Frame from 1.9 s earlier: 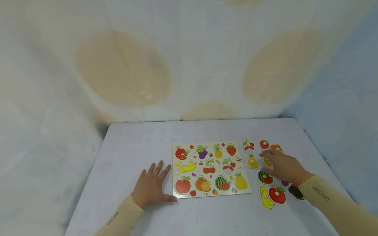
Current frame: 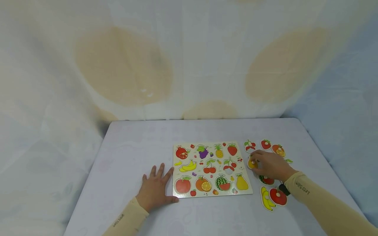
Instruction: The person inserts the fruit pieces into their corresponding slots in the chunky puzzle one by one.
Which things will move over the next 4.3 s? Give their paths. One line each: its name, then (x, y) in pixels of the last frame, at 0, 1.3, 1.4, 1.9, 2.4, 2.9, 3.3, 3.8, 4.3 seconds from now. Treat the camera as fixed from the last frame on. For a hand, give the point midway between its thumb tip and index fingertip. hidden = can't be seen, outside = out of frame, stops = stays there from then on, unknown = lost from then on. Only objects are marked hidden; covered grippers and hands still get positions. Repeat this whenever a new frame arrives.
yellow pear puzzle piece: (253, 163) (243, 179) (243, 180) (242, 183) stops
right hand: (251, 168) (244, 183) (242, 185) (241, 187) (241, 187) (241, 186) (241, 186) (241, 186) (257, 170)

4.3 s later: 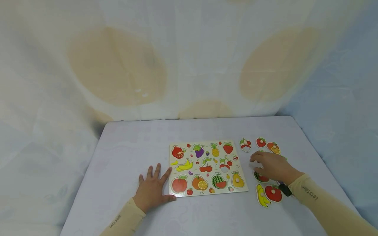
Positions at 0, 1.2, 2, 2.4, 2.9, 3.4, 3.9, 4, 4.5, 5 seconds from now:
pineapple puzzle piece: hidden (264, 158) (263, 157) (259, 156) (242, 152) (225, 150) (217, 151) stops
right hand: (253, 168) (262, 161) (262, 160) (258, 159) (240, 156) (223, 153) (217, 153) stops

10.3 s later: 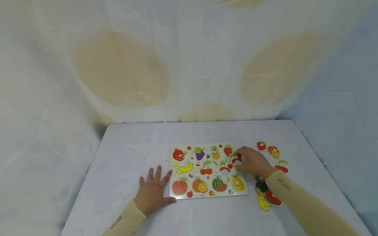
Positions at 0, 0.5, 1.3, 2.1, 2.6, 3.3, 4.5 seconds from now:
red and white lychee puzzle piece: (236, 159) (230, 164) (226, 167) stops
right hand: (236, 162) (230, 167) (225, 172) (226, 172) (225, 172) (225, 171) (247, 152)

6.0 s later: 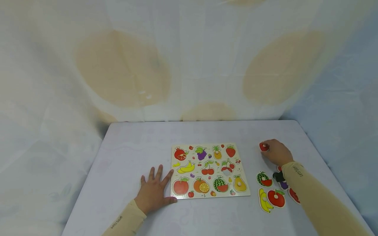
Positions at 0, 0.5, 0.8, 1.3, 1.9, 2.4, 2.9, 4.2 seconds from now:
strawberry puzzle piece: (264, 146) (264, 146) (264, 146) (263, 148) (262, 148) (255, 148) (242, 148) (231, 150)
right hand: (263, 149) (263, 148) (263, 149) (263, 150) (262, 151) (254, 150) (241, 150) (231, 153)

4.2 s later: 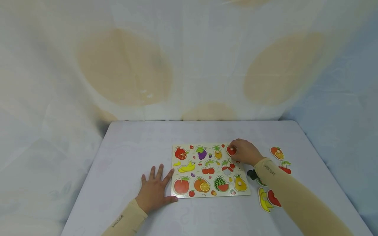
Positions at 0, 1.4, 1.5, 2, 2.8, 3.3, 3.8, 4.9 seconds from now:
right hand: (232, 153) (236, 151) (241, 151) (257, 168) (262, 183) (262, 183) (262, 183) (260, 180)

